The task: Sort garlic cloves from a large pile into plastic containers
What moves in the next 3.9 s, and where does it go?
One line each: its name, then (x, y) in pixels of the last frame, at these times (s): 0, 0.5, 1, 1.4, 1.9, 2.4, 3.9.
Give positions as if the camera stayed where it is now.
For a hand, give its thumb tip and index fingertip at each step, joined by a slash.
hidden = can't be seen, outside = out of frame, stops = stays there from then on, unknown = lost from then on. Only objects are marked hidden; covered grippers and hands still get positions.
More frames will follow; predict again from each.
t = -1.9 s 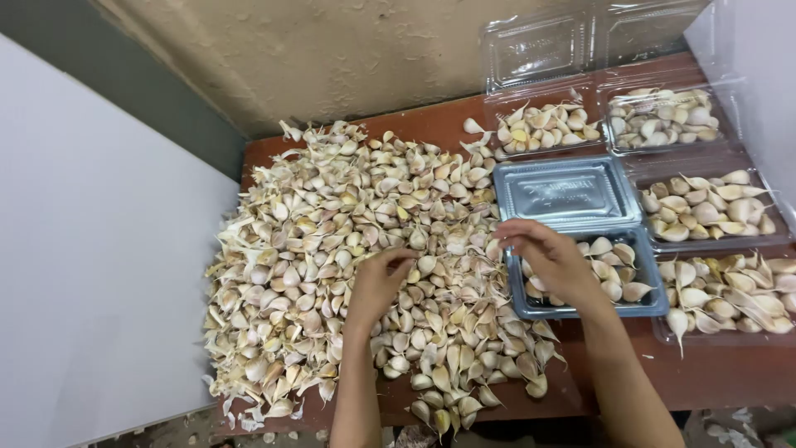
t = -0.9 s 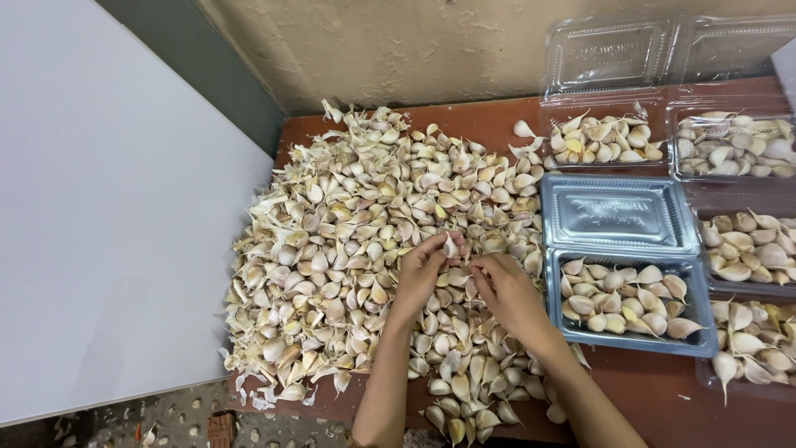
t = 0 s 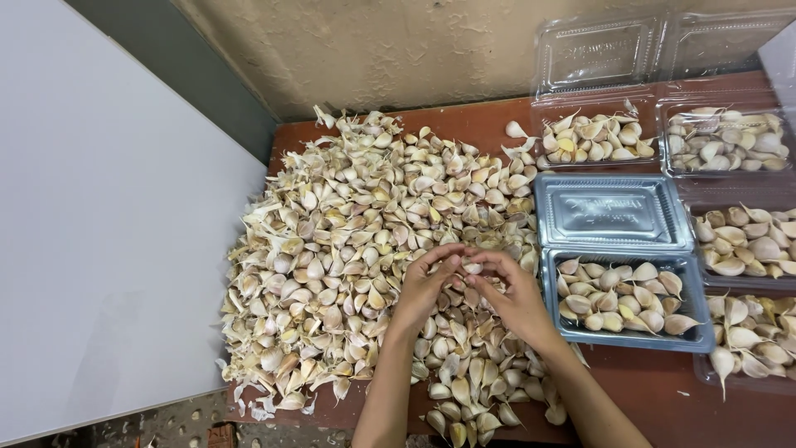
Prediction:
left hand: (459, 256)/(463, 244) (458, 258)/(459, 252) (459, 259)/(462, 258) (450, 254)/(456, 247) (453, 268)/(464, 243) (468, 263)/(473, 259) (637, 303)/(650, 280)
right hand: (473, 281)/(473, 261) (475, 276)/(469, 266) (471, 277)/(469, 248) (483, 268)/(476, 248) (485, 261)/(479, 254) (481, 264)/(478, 251) (663, 269)/(667, 253)

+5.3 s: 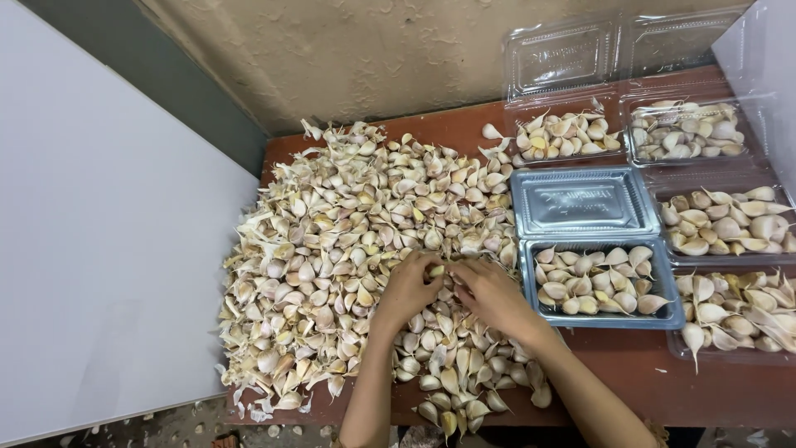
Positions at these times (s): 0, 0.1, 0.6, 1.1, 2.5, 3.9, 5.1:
yellowish garlic clove: (437, 270) (445, 262) (459, 259) (445, 259) (440, 261) hidden (565, 259)
plump pale garlic clove: hidden hidden (476, 252) (469, 254) (455, 256) (469, 256) hidden
left hand: (445, 279)/(444, 264) (451, 272)/(449, 255) (451, 256)/(462, 246) (456, 259)/(459, 250) (456, 258)/(459, 247) (451, 253)/(454, 252) (573, 272)/(573, 251)
right hand: (460, 291)/(447, 272) (463, 278)/(451, 259) (478, 250)/(469, 235) (470, 258)/(465, 239) (468, 267)/(461, 255) (461, 263)/(459, 246) (617, 237)/(607, 223)

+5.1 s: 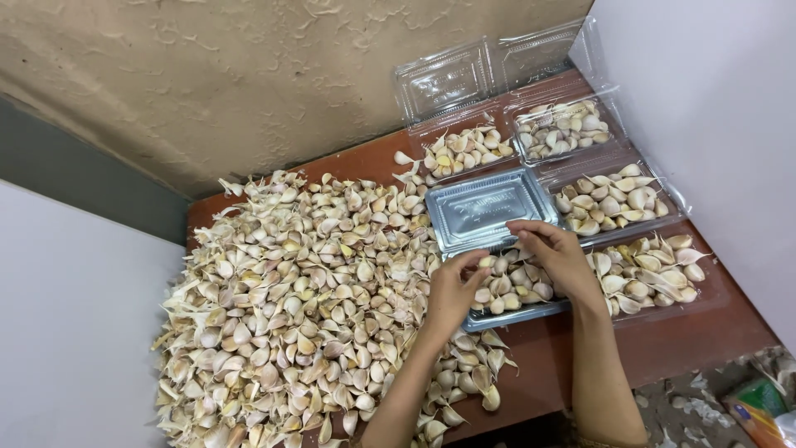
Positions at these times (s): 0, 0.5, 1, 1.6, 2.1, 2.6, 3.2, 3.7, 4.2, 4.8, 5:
slender tan garlic clove: hidden hidden hidden hidden (381, 293) (375, 271) stops
left hand: (494, 272)/(490, 252) (479, 275)/(482, 260) (362, 282)/(369, 276) (377, 318)/(386, 298) (386, 307)/(390, 289) (362, 274)/(375, 262) (373, 275)/(375, 263) (377, 273)/(380, 264) (375, 273)/(380, 265) (373, 274)/(373, 268) (370, 274)/(375, 257)
right hand: (519, 234)/(509, 222) (519, 237)/(509, 224) (463, 250)/(454, 239) (402, 323)/(391, 308) (392, 298)/(386, 284) (401, 281)/(397, 263) (405, 276)/(402, 270) (392, 280)/(387, 267) (397, 280)/(391, 272) (398, 281)/(393, 278) (393, 281)/(384, 269)

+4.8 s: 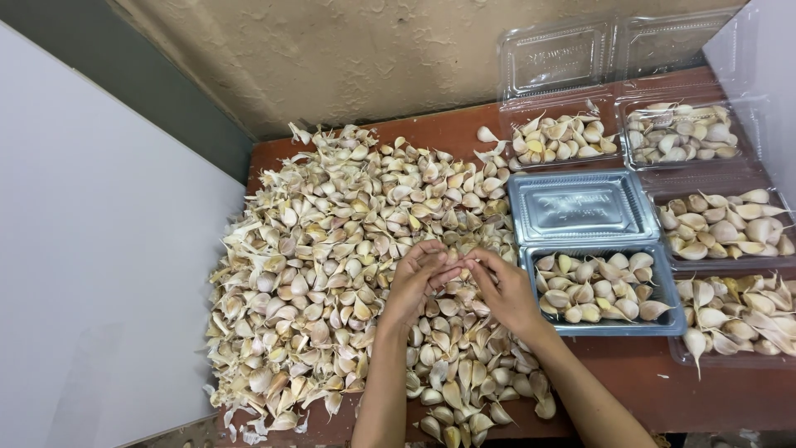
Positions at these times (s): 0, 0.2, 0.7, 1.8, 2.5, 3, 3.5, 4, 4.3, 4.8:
slender tan garlic clove: (451, 258) (452, 254) (458, 261) (453, 260) (458, 266) (463, 273) (450, 262) (454, 266) stops
left hand: (446, 256)/(444, 249) (443, 255)/(448, 238) (452, 261)/(457, 250) (460, 263)/(456, 253) (466, 278)/(471, 247) (462, 274)/(474, 261) (438, 255)/(448, 253) (445, 258)/(451, 253) stops
right hand: (470, 268)/(466, 263) (467, 267)/(461, 253) (460, 272)/(458, 255) (467, 268)/(463, 261) (468, 270)/(465, 267) (492, 261)/(489, 257) (475, 270)/(467, 258) (466, 274)/(461, 267) (472, 271)/(468, 269) (470, 272)/(468, 269)

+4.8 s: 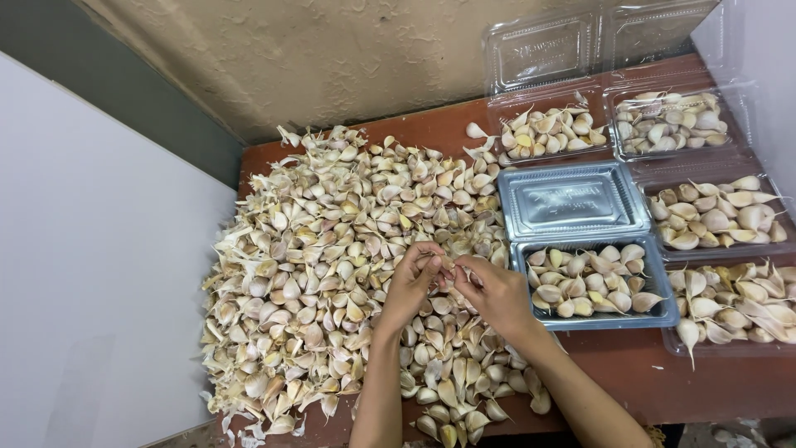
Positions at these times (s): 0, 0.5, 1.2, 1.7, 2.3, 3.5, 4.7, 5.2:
left hand: (435, 257)/(440, 251) (438, 258)/(445, 257) (442, 273)/(449, 259) (450, 269)/(455, 257) (438, 258)/(446, 251) (437, 256)/(447, 265) (538, 275)/(539, 253) (503, 259)/(509, 245)
right hand: (460, 268)/(456, 266) (461, 272)/(458, 272) (489, 255)/(476, 232) (466, 264)/(455, 224) (449, 268)/(440, 248) (448, 264)/(447, 270) (663, 246)/(661, 245) (611, 251)/(608, 248)

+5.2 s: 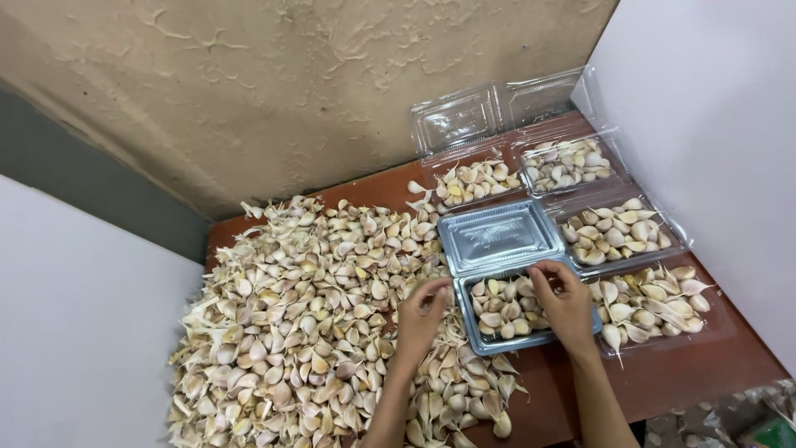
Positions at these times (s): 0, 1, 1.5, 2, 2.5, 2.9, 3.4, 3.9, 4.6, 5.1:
left hand: (447, 292)/(451, 280) (387, 302)/(390, 276) (395, 301)/(394, 278) (398, 302)/(397, 282) (399, 290)/(397, 275) (401, 290)/(399, 282) (398, 285)/(397, 281) (409, 292)/(407, 278) (399, 289)/(400, 276) (401, 288)/(398, 273)
right hand: (533, 272)/(531, 271) (418, 326)/(400, 306) (408, 318)/(405, 305) (412, 328)/(415, 307) (409, 316)/(413, 305) (408, 297)/(406, 291) (404, 296)/(397, 284) (416, 286)/(412, 282) (416, 285)/(411, 280) (411, 287)/(405, 276)

